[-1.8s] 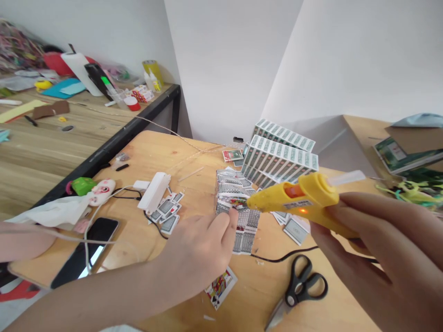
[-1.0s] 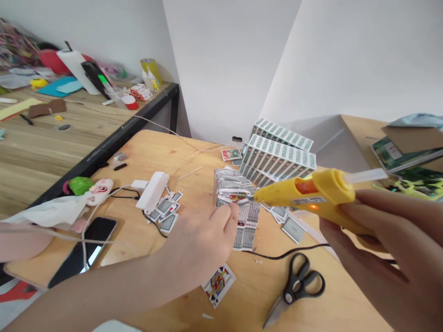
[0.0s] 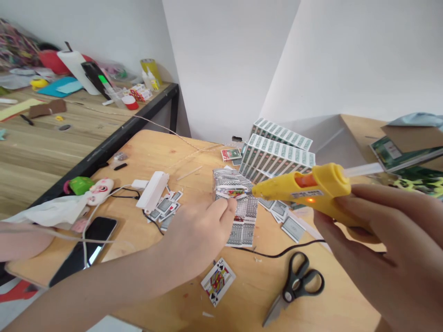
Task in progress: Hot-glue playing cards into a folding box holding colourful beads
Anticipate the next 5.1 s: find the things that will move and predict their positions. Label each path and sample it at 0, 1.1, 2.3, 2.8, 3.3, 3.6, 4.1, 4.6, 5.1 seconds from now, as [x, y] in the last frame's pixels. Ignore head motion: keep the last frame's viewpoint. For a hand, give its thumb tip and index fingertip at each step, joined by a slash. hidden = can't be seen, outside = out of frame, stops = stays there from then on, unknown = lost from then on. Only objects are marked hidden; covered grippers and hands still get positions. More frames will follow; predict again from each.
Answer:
yellow hot glue gun: [313, 191] [350, 188] [310, 198] [312, 197] [312, 197] [299, 193] [297, 197] [296, 196] [301, 196]
playing-card box with colourful beads: [235, 207] [246, 211] [246, 205] stops
left hand: [224, 212]/[232, 204] [230, 192]/[222, 196] [244, 179]/[236, 182] [244, 180]/[237, 184] [244, 181]/[238, 184] [243, 181]/[235, 185] [244, 181]/[236, 186] [245, 182]/[236, 185] [243, 181]/[233, 183]
right hand: [322, 212]/[325, 201] [327, 210]/[365, 198] [314, 210]/[328, 220] [319, 210]/[330, 218] [320, 209]/[332, 219] [312, 207]/[319, 212] [310, 209]/[314, 215] [312, 208]/[317, 213] [312, 211]/[323, 218]

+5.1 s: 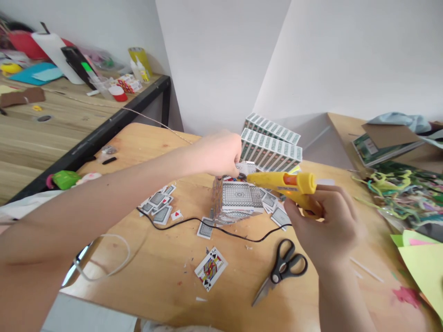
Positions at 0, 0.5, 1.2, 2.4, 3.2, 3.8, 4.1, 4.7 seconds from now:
yellow hot glue gun: [287, 185] [289, 187] [292, 190] [294, 208] [266, 193] [270, 190] [268, 192] [272, 191]
left hand: [234, 172]/[225, 174] [233, 172]/[223, 174] [233, 172]/[223, 175] [234, 174]/[231, 171] [236, 174]/[233, 171] [235, 174]/[232, 171] [237, 174]/[233, 170] [237, 176]/[235, 169]
right hand: [296, 199]/[305, 204] [301, 200]/[309, 205] [290, 200]/[307, 205] [283, 210]/[283, 202] [265, 194]/[267, 196] [269, 193]/[272, 197] [267, 194]/[269, 196] [269, 194]/[273, 196]

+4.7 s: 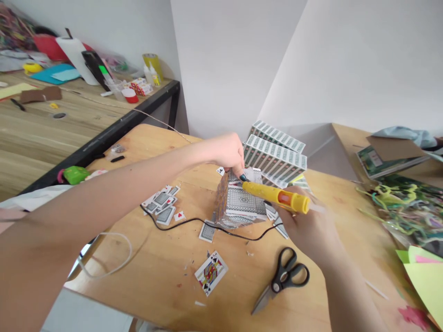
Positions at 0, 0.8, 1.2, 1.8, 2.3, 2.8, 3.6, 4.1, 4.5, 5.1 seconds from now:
yellow hot glue gun: [277, 196] [281, 198] [280, 198] [281, 199] [284, 200] [303, 210] [274, 223] [295, 247] [260, 257] [250, 237]
playing-card box with colourful beads: [240, 199] [242, 199] [241, 199] [241, 199] [241, 200] [238, 196] [211, 208] [212, 215] [218, 212] [228, 203]
left hand: [243, 180]/[241, 173] [244, 179]/[242, 172] [243, 179]/[242, 172] [242, 178]/[242, 173] [242, 178]/[241, 172] [237, 177]/[231, 177] [185, 198]/[188, 193] [185, 209]/[187, 204] [191, 209]/[192, 202] [207, 204]/[204, 202]
right hand: [274, 199]/[278, 202] [278, 200]/[284, 203] [281, 201]/[285, 205] [278, 200]/[284, 205] [281, 203]/[286, 206] [290, 214]/[290, 212] [267, 225]/[267, 229] [286, 252]/[271, 247] [250, 269]/[245, 281] [243, 249]/[240, 264]

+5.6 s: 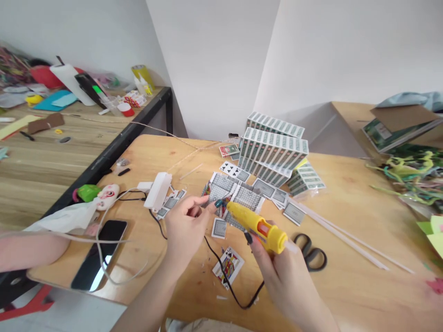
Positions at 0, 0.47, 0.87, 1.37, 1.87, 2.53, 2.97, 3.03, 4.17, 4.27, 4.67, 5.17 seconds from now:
yellow hot glue gun: [258, 227] [258, 230] [261, 228] [259, 245] [329, 250] [299, 231] [280, 215] [274, 213] [270, 214] stops
playing-card box with colourful beads: [234, 198] [234, 198] [235, 199] [235, 199] [232, 206] [227, 208] [230, 193] [229, 194] [229, 195] [229, 195] [224, 195] [223, 195]
left hand: [213, 202]/[209, 201] [212, 204]/[209, 201] [213, 204]/[209, 201] [214, 202]/[209, 201] [211, 209]/[203, 209] [201, 230]/[193, 231] [210, 218]/[204, 219] [210, 219]/[204, 219] [210, 220]/[204, 223] [209, 220]/[203, 223] [202, 218]/[196, 219] [201, 217]/[194, 217]
right hand: [252, 237]/[251, 242] [253, 241]/[251, 246] [255, 239]/[252, 243] [256, 257]/[254, 257] [315, 250]/[301, 250] [291, 231]/[284, 232] [280, 211]/[274, 212] [277, 209]/[271, 209] [274, 207]/[269, 204] [274, 207]/[270, 203] [276, 207]/[269, 205] [272, 208]/[266, 209]

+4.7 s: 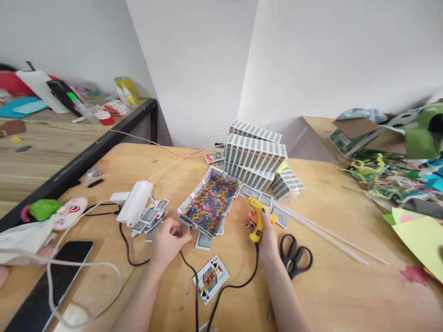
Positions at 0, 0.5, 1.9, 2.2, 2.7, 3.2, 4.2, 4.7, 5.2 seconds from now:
yellow hot glue gun: [259, 217] [257, 215] [254, 217] [248, 230] [248, 230] [248, 230] [254, 216] stops
left hand: [186, 228]/[179, 231] [184, 227]/[177, 229] [177, 223]/[172, 223] [176, 223]/[172, 222] [176, 223]/[172, 222] [177, 223]/[172, 222] [186, 228]/[179, 230] [188, 229]/[181, 229] [184, 233]/[179, 232]
right hand: [262, 210]/[256, 209] [258, 212]/[253, 214] [256, 216]/[260, 239] [238, 206]/[232, 206] [241, 199]/[232, 202] [238, 200]/[229, 203] [251, 219]/[255, 239] stops

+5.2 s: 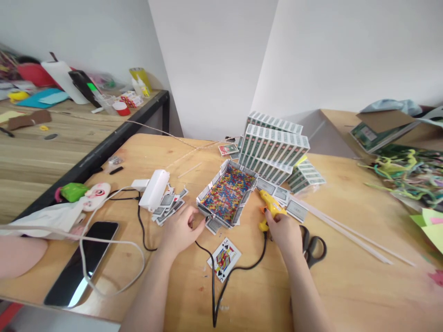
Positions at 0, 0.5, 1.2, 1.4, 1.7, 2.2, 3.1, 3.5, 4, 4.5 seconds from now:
yellow hot glue gun: [271, 208] [270, 208] [271, 210] [271, 209] [270, 210] [272, 209] [269, 210] [273, 209] [279, 208] [279, 208]
playing-card box with colourful beads: [227, 194] [228, 193] [228, 193] [228, 193] [228, 193] [228, 193] [223, 196] [230, 199] [227, 206] [231, 208]
left hand: [202, 219]/[197, 219] [197, 220]/[196, 220] [193, 221]/[196, 215] [190, 221]/[196, 217] [188, 220]/[194, 224] [214, 223]/[226, 214] [222, 187]/[221, 187] [228, 185]/[229, 182] [235, 186]/[237, 191] [239, 194]/[233, 200]
right hand: [266, 211]/[271, 228] [268, 212]/[271, 228] [267, 213]/[272, 229] [267, 213]/[272, 229] [268, 214]/[272, 229] [270, 213]/[273, 231] [278, 209]/[277, 211] [256, 187]/[260, 162] [245, 189]/[244, 169] [233, 205]/[244, 180]

